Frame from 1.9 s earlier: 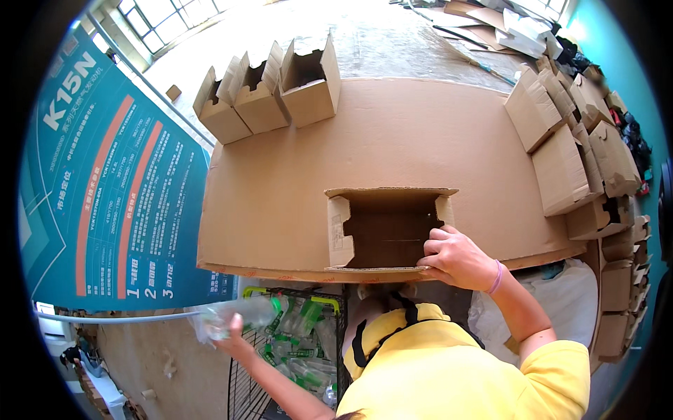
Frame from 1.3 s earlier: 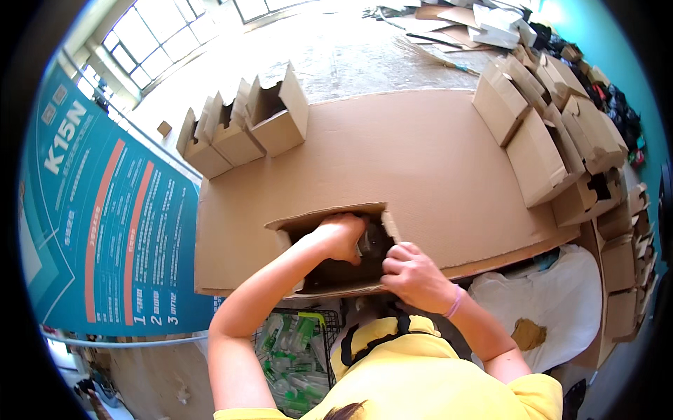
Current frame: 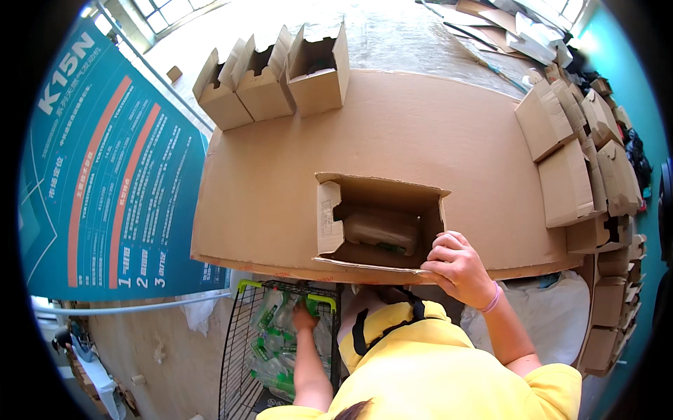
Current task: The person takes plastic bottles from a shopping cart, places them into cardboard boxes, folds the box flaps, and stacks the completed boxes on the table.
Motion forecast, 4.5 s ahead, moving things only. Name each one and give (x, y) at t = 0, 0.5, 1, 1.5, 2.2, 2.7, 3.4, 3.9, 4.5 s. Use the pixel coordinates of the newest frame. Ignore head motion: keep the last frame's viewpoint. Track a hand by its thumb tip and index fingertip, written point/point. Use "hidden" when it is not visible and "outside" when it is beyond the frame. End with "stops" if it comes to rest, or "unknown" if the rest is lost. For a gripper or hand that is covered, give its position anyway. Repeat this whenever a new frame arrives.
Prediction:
brown cardboard box: (381, 226) (380, 226) (379, 228) (386, 227) (388, 233) (389, 227) (384, 228) (386, 225) (390, 206)
clear plastic bottle with green cap: hidden (303, 312) (233, 319) (406, 212) (384, 243) (396, 247) (379, 222) hidden hidden
left hand: (316, 316)/(301, 300) (318, 316)/(298, 310) (214, 320)/(224, 298) (405, 249)/(402, 199) (382, 262)/(385, 252) (390, 246)/(393, 227) (359, 186)/(340, 145) (363, 265)/(364, 210) (404, 267)/(393, 232)
right hand: (424, 274)/(427, 271) (427, 276)/(430, 271) (424, 276)/(425, 273) (423, 276)/(426, 274) (419, 282)/(419, 279) (422, 273)/(421, 268) (423, 236)/(450, 203) (440, 211)/(434, 194) (434, 154)/(422, 143)

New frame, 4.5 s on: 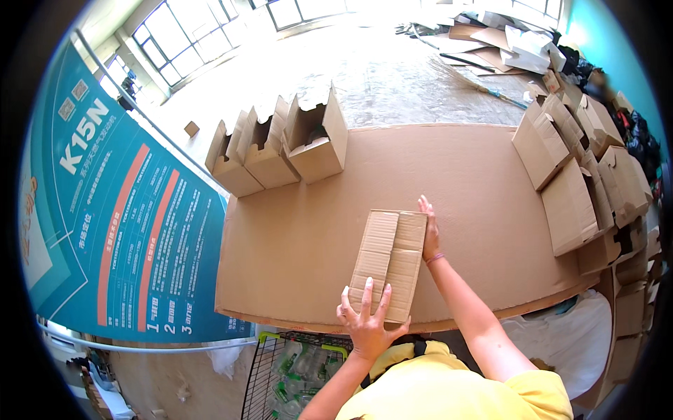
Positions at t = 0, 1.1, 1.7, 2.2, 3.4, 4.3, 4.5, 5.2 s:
brown cardboard box: (389, 265) (362, 130) stops
brown cardboard box: (574, 207) (574, 207) (574, 207) (573, 211) (398, 275) (401, 286) (415, 294) (400, 288)
clear plastic bottle with green cap: hidden hidden hidden hidden (345, 368) (235, 335) (397, 272) (410, 281)
left hand: (405, 318)/(391, 289) (377, 147)/(359, 131) (362, 226)/(354, 201) (264, 321)/(261, 317) (358, 376)/(339, 376) (222, 357)/(209, 308) (402, 309)/(389, 256) (395, 281)/(399, 276)
right hand: (431, 207)/(421, 197) (439, 311)/(437, 293) (485, 272)/(498, 248) (573, 216)/(584, 202) (449, 308)/(448, 303) (454, 321)/(448, 316) (445, 319)/(447, 318) (437, 324)/(440, 324)

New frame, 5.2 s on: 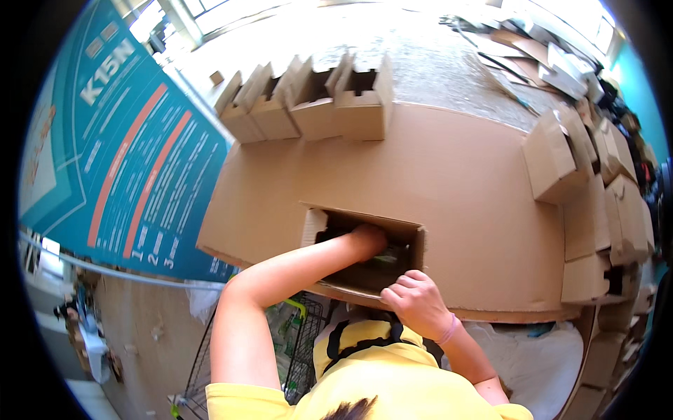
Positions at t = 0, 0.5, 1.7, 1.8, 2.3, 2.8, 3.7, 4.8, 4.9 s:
brown cardboard box: (363, 252) (355, 252) (353, 251) (349, 250) (363, 259) (369, 257) (357, 252) (363, 261) (378, 257)
clear plastic bottle with green cap: (384, 254) (369, 252) (369, 252) (369, 252) (369, 252) (369, 252) (369, 252) hidden hidden
clear plastic bottle with green cap: hidden hidden (244, 340) (233, 326) (285, 217) (383, 272) (358, 266) hidden hidden
left hand: (369, 250)/(374, 247) (244, 315)/(237, 313) (244, 351)/(248, 341) (240, 342)/(238, 324) (311, 250)/(305, 192) (355, 284)/(378, 261) (323, 273)/(322, 254) (338, 316)/(352, 274) (365, 324)/(369, 283)
right hand: (391, 299)/(394, 300) (408, 287)/(415, 285) (402, 284)/(407, 282) (398, 286)/(403, 284) (398, 295)/(401, 295) (397, 298)/(400, 299) (390, 289)/(400, 264) (438, 235)/(433, 223) (444, 212)/(436, 203)

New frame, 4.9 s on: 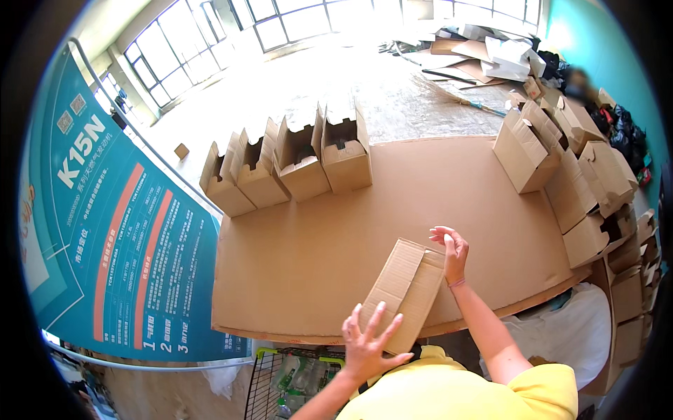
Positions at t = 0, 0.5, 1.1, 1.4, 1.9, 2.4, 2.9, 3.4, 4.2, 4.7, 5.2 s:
brown cardboard box: (405, 294) (409, 247) (395, 143) (394, 138) (392, 146) stops
brown cardboard box: (527, 150) (527, 150) (527, 150) (527, 150) (527, 150) (525, 154) (456, 214) (402, 271) (397, 268) (403, 279) (411, 299)
clear plastic bottle with green cap: hidden hidden hidden hidden hidden hidden hidden hidden (295, 370) (291, 397) (323, 316)
left hand: (411, 355)/(403, 319) (436, 293)/(422, 269) (418, 170)/(402, 155) (407, 159)/(392, 142) (380, 292)/(372, 270) (295, 344)/(285, 339) (301, 395)/(299, 398) (345, 395)/(343, 396) (305, 381)/(286, 373) (297, 394)/(285, 394) (324, 348)/(306, 288)
right hand: (446, 235)/(436, 229) (439, 221)/(429, 209) (440, 307)/(441, 287) (437, 306)/(438, 286) (483, 244)/(496, 225) (522, 161)/(527, 155) (480, 248)/(483, 245) (461, 299)/(451, 287) (452, 301)/(450, 292) (454, 313)/(457, 306) (455, 327)/(459, 323)

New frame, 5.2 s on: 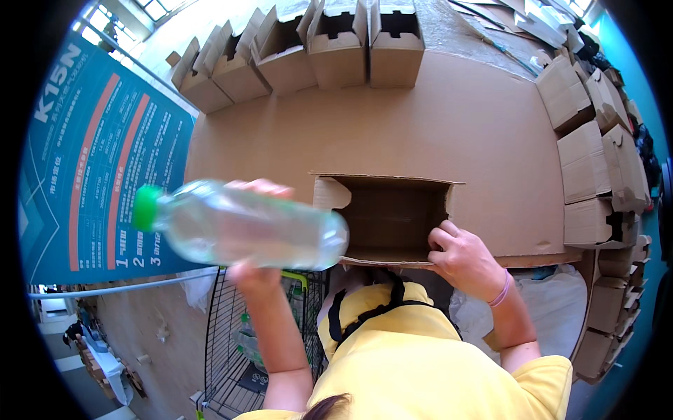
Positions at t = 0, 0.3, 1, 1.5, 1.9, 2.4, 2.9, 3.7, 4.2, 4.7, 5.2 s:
brown cardboard box: (386, 220) (392, 215) (386, 207) (378, 199) (376, 198) (374, 196) (375, 195) (388, 205) (395, 204) (394, 203) (385, 196)
clear plastic bottle with green cap: (244, 225) (411, 212) (397, 206) hidden hidden hidden (401, 204) (401, 204) hidden hidden hidden
clear plastic bottle with green cap: hidden hidden hidden hidden hidden (298, 291) (294, 297) (399, 166) (390, 217) (397, 206) hidden
left hand: (253, 270)/(248, 186) (381, 239)/(391, 191) (386, 188)/(390, 177) (248, 279)/(245, 277) (303, 303)/(287, 299) (311, 303)/(289, 298) (301, 305)/(301, 303) (402, 207)/(394, 149) (363, 240)/(374, 221) (384, 219)/(384, 210) (333, 183)/(314, 164)
right hand: (433, 267)/(438, 263) (428, 263)/(435, 260) (421, 260)/(431, 254) (437, 242)/(445, 234) (451, 238)/(448, 226) (444, 242)/(447, 231) (434, 246)/(439, 239) (430, 251)/(438, 245) (427, 254)/(432, 255) (429, 247)/(432, 244) (433, 216)/(453, 186)

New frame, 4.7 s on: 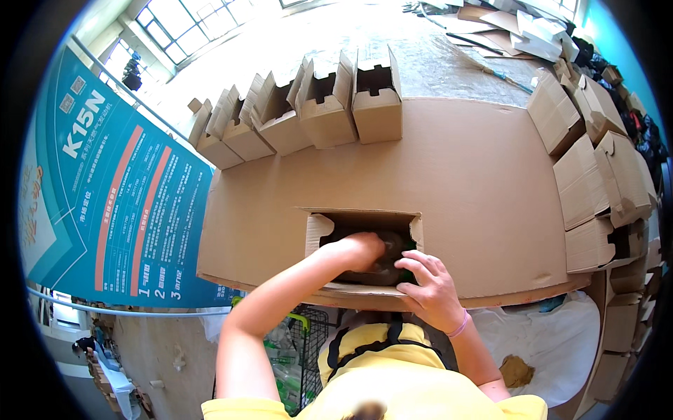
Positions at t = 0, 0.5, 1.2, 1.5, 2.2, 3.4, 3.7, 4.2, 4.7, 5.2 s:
brown cardboard box: (364, 254) (360, 248) (371, 254) (387, 252) (440, 132) (429, 104) stops
brown cardboard box: (602, 244) (602, 244) (602, 244) (602, 244) (602, 244) (602, 244) (597, 251) (590, 267) (468, 243) (408, 239)
left hand: (371, 267)/(374, 258) (318, 237)/(303, 221) (346, 297)/(358, 254) (373, 325)/(381, 285) (465, 174)/(453, 151) (344, 215)/(340, 195) (292, 250)/(287, 245) (315, 255)/(314, 249) (340, 254)/(339, 246) (260, 299)/(258, 292)
right hand: (402, 292)/(405, 289) (411, 263)/(426, 234) (435, 245)/(433, 235) (451, 212)/(441, 201) (458, 251)/(467, 232) (638, 209)/(650, 208) (592, 244)/(602, 257) (584, 281)/(591, 277) (481, 297)/(482, 298) (449, 310)/(448, 264)

